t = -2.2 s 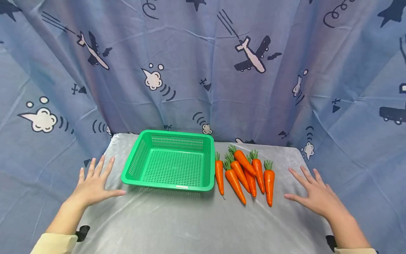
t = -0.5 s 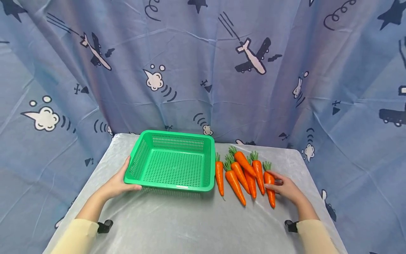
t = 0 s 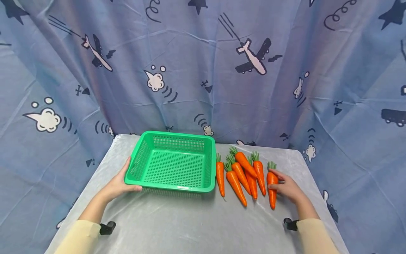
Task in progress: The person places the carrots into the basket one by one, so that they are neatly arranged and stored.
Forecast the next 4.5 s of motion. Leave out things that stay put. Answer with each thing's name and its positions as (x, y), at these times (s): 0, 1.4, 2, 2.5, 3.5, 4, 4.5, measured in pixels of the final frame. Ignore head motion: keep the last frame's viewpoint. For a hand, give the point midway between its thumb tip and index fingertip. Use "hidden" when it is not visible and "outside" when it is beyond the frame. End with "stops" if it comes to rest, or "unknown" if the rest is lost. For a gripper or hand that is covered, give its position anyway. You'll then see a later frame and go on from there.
orange carrot: (273, 188) (266, 169) (252, 165) (241, 159) (220, 154) (210, 153) (199, 152)
right hand: (274, 177) (270, 157) (256, 152) (245, 147) (224, 144) (213, 143) (201, 144)

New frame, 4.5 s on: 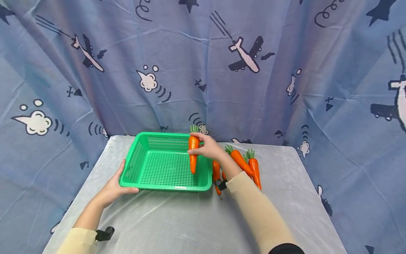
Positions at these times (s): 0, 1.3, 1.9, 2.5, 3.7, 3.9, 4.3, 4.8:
orange carrot: (193, 152) (160, 154) (153, 160) (147, 165) stops
right hand: (196, 143) (164, 146) (158, 153) (152, 157) (157, 147) (160, 146) (170, 142) (197, 137)

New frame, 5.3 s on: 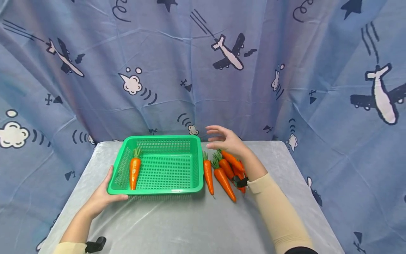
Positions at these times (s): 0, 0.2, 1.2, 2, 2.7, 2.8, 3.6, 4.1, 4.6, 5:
orange carrot: (244, 168) (244, 168) (244, 168) (246, 170) (249, 168) (250, 167) (247, 157) (238, 153) (227, 149) (216, 147)
right hand: (213, 136) (223, 137) (250, 150) (249, 160) (253, 158) (255, 157) (253, 147) (245, 142) (234, 137) (222, 135)

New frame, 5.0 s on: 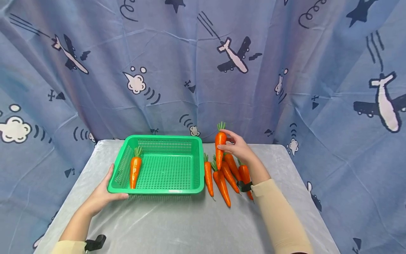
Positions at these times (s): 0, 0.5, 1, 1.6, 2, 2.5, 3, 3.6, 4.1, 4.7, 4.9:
orange carrot: (220, 148) (205, 146) (192, 147) (175, 147) (164, 150) (155, 155) (149, 163) (145, 169) stops
right hand: (225, 137) (210, 135) (196, 137) (178, 137) (168, 140) (160, 147) (154, 154) (150, 161) (152, 163) (152, 158) (153, 156)

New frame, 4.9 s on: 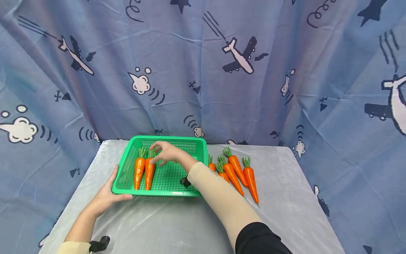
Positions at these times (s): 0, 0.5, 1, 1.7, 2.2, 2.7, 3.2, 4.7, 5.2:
right hand: (157, 157) (164, 149) (176, 147) (194, 148) (211, 150) (232, 153) (245, 159) (255, 171) (256, 163)

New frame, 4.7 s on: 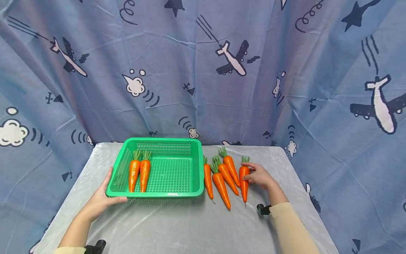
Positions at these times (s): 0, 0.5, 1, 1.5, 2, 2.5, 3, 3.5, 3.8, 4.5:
orange carrot: (244, 182) (244, 174) (241, 166) (234, 162) (224, 158) (212, 155) (199, 152) (186, 151) (176, 151) (155, 158)
right hand: (249, 171) (250, 162) (246, 154) (238, 149) (226, 145) (214, 142) (202, 139) (190, 139) (180, 140) (164, 149)

